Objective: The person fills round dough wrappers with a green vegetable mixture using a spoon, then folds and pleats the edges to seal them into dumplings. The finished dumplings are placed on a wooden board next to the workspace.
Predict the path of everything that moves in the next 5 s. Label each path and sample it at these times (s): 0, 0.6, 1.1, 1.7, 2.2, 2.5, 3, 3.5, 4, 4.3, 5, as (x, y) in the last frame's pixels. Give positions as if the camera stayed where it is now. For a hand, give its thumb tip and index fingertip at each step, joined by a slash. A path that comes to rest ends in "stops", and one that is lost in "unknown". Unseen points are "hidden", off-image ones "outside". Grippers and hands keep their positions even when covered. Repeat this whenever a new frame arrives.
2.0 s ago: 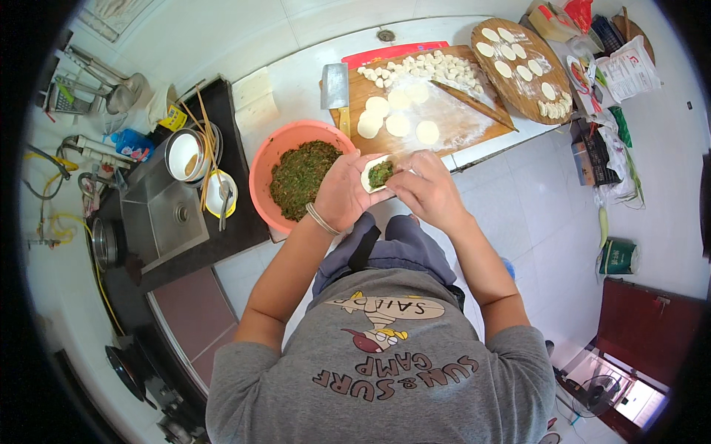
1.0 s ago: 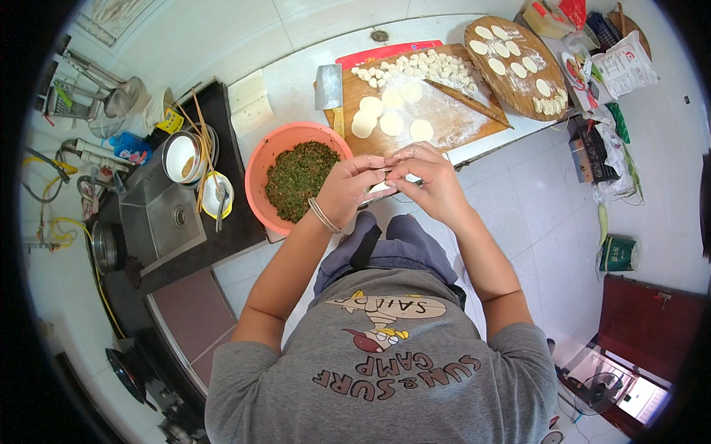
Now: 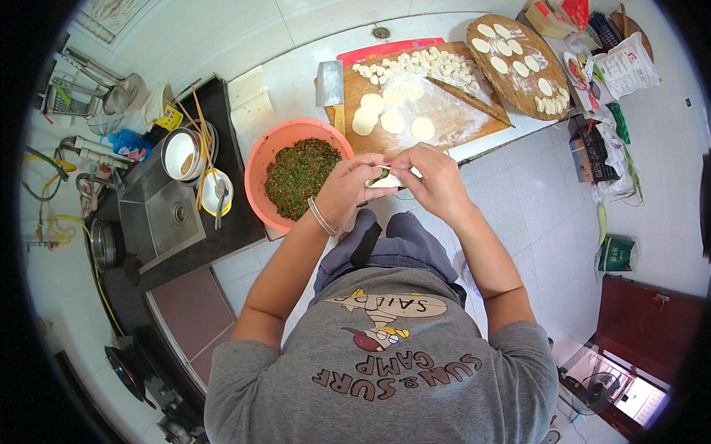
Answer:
left hand: (375, 169)/(391, 163) (364, 164)/(386, 159) (365, 173)/(386, 162) (369, 181)/(387, 170) (370, 179)/(388, 172) (371, 177)/(390, 171) (374, 169)/(395, 163) (375, 168)/(399, 164) (380, 176)/(401, 169) stops
right hand: (398, 172)/(400, 166) (403, 181)/(411, 172) (398, 182)/(403, 175) (400, 180)/(402, 172) (399, 183)/(403, 177) (399, 182)/(402, 176) (403, 180)/(402, 171) (397, 187)/(396, 178) (400, 186)/(401, 175) (401, 188)/(400, 177) (397, 190)/(396, 183)

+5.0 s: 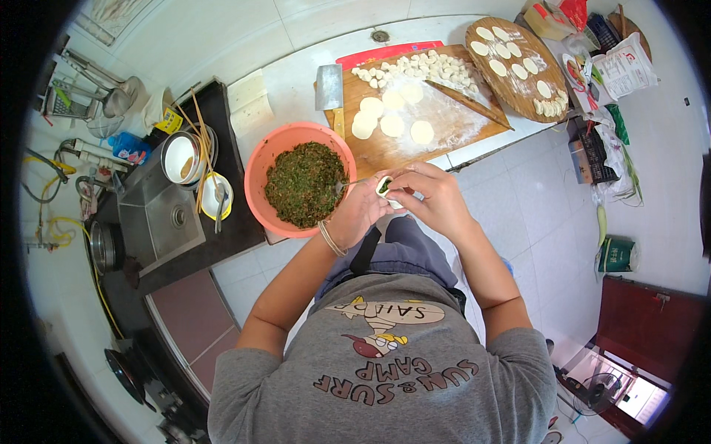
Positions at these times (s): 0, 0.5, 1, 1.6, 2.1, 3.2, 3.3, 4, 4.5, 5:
dumpling with green filling: (387, 191) (391, 196) (390, 198) (394, 205) (397, 204) (380, 177) (380, 177) (366, 168) (361, 171) (363, 177)
left hand: (374, 177)/(403, 172) (381, 178)/(407, 177) (372, 170)/(405, 182) (369, 165)/(411, 186) (369, 162)/(412, 184) (343, 153)/(392, 154) (344, 153)/(393, 155) (325, 152)/(379, 144) (316, 157)/(369, 146) (322, 156)/(375, 154)
right hand: (397, 194)/(396, 187) (398, 189)/(394, 180) (396, 190)/(393, 181) (403, 206)/(389, 186) (404, 202)/(391, 185) (394, 169)/(395, 162) (393, 170)/(393, 162) (395, 184)/(391, 176) (392, 176)/(393, 166) (389, 181)/(386, 173)

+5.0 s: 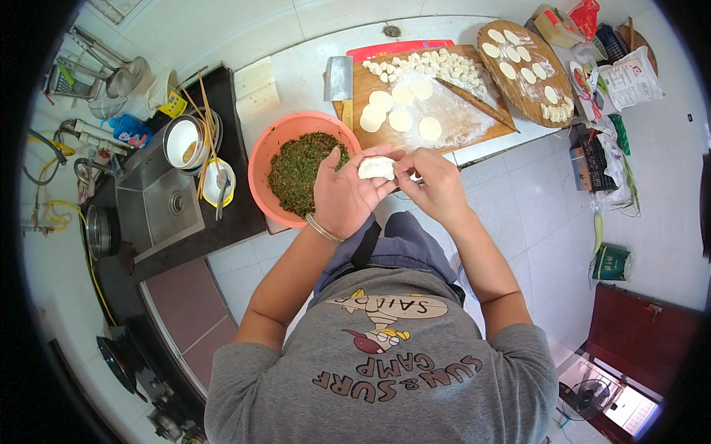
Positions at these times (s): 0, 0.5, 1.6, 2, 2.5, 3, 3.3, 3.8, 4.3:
dumpling with green filling: (377, 169) (376, 172) (383, 176) (393, 181) (404, 173) (414, 186) (418, 187) (457, 188) (492, 190)
left hand: (336, 145)/(390, 147) (337, 144)/(391, 153) (355, 143)/(400, 157) (369, 140)/(411, 164) (382, 141)/(417, 151) (393, 138)/(433, 165) (403, 141)/(436, 167) (447, 136)/(476, 176) (489, 139)/(506, 183)
right hand: (401, 174)/(400, 166) (406, 173)/(398, 168) (401, 180)/(395, 168) (414, 179)/(406, 173) (419, 175)/(423, 165) (429, 177)/(423, 170) (427, 178)/(432, 173) (473, 175)/(468, 171) (503, 180)/(500, 170)

